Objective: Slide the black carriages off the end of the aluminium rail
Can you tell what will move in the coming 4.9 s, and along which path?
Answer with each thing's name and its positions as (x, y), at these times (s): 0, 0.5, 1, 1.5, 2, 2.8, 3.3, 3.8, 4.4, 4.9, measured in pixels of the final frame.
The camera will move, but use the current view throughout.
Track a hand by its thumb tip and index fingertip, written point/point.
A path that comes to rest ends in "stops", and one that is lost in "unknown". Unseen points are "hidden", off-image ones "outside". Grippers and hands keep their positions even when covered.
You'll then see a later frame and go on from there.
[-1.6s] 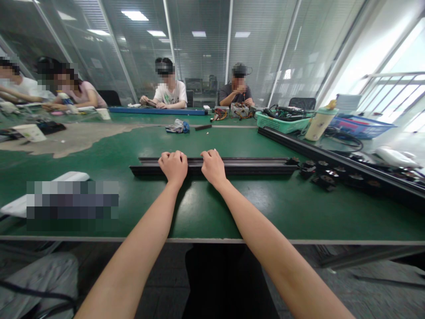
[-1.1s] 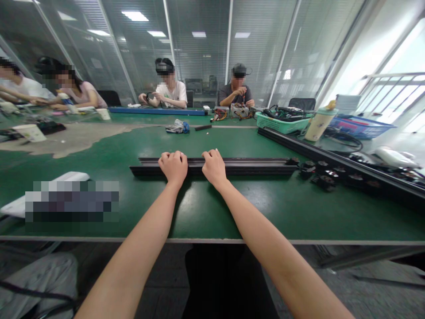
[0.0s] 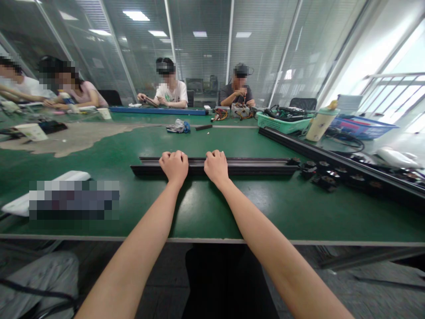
black wheeled carriage: (214, 160) (214, 161) (216, 160) (217, 160) (219, 160) (219, 159) (221, 160) (223, 160) stops
right hand: (209, 159)/(206, 159) (212, 162)/(205, 160) (214, 161)/(207, 160) (216, 161)/(209, 160) (216, 160)/(211, 158) (217, 160)/(211, 158) (219, 159)/(213, 157) (219, 159)/(213, 157) (221, 160)/(216, 157) (222, 159)/(217, 156)

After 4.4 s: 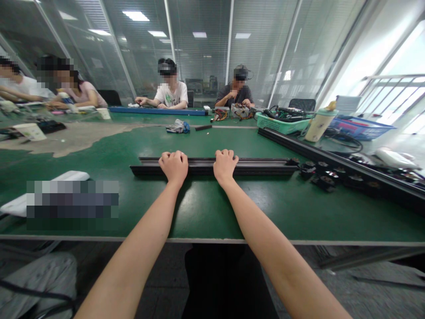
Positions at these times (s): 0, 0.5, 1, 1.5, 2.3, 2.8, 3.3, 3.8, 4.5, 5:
black wheeled carriage: (224, 160) (225, 160) (226, 161) (228, 160) (231, 159) (231, 159) (233, 160) (236, 161) (246, 162) (248, 161)
right hand: (221, 160)/(216, 157) (222, 159)/(217, 156) (223, 158)/(217, 157) (224, 158)/(218, 158) (228, 157)/(220, 157) (228, 157)/(221, 156) (230, 156)/(226, 158) (233, 160)/(226, 159) (240, 160)/(235, 159) (242, 160)/(236, 161)

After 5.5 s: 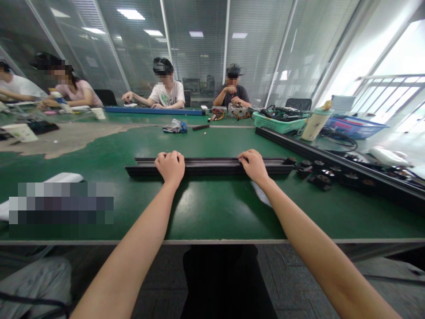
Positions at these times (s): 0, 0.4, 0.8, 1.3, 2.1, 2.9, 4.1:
black wheeled carriage: (247, 161) (248, 161) (249, 160) (252, 160) (252, 160) (252, 160) (255, 159)
right hand: (241, 159)/(236, 161) (242, 159)/(237, 161) (243, 159)/(238, 160) (245, 159)/(241, 159) (247, 159)/(242, 162) (247, 159)/(241, 162) (253, 159)/(245, 159)

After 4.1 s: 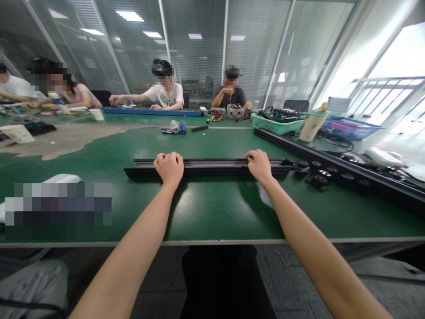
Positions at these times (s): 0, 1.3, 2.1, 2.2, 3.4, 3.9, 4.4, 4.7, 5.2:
black wheeled carriage: (254, 160) (262, 161) (263, 161) (263, 161) stops
right hand: (251, 160)/(244, 160) (260, 162)/(252, 159) (261, 162)/(253, 161) (261, 162)/(253, 160) (263, 161)/(255, 160) stops

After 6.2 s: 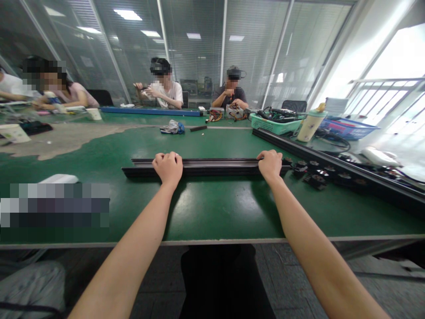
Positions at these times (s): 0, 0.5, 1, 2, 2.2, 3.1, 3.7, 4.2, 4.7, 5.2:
black wheeled carriage: (268, 161) (269, 161) (271, 162) (276, 162) (278, 162) (281, 162) (285, 163) (292, 163) (299, 167) (297, 166)
right hand: (265, 161)/(257, 160) (266, 160)/(259, 160) (268, 161)/(261, 161) (273, 161)/(273, 154) (274, 161)/(274, 155) (277, 161)/(274, 158) (281, 161)/(278, 158) (287, 160)/(283, 158) (296, 160)/(293, 158) (292, 158)/(289, 155)

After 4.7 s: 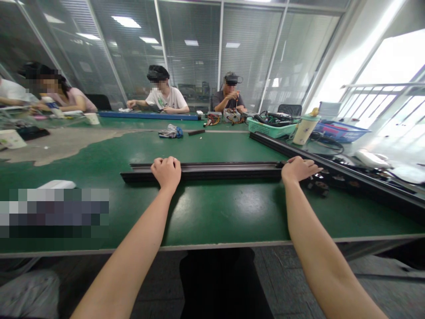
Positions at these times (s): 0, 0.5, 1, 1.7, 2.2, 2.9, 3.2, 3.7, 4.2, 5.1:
black wheeled carriage: (294, 170) (293, 169) (287, 180) stops
left hand: (175, 161)/(179, 164) (174, 161)/(178, 164) (175, 161)/(178, 164) (173, 159)/(177, 163) (161, 157)/(170, 159) (163, 159)/(173, 163) stops
right hand: (291, 163)/(289, 162) (287, 162)/(285, 159) (266, 158)/(261, 154) (198, 175)/(192, 168) (174, 171)/(163, 167) (175, 169)/(165, 165) (177, 169)/(167, 165) (179, 169)/(169, 163) stops

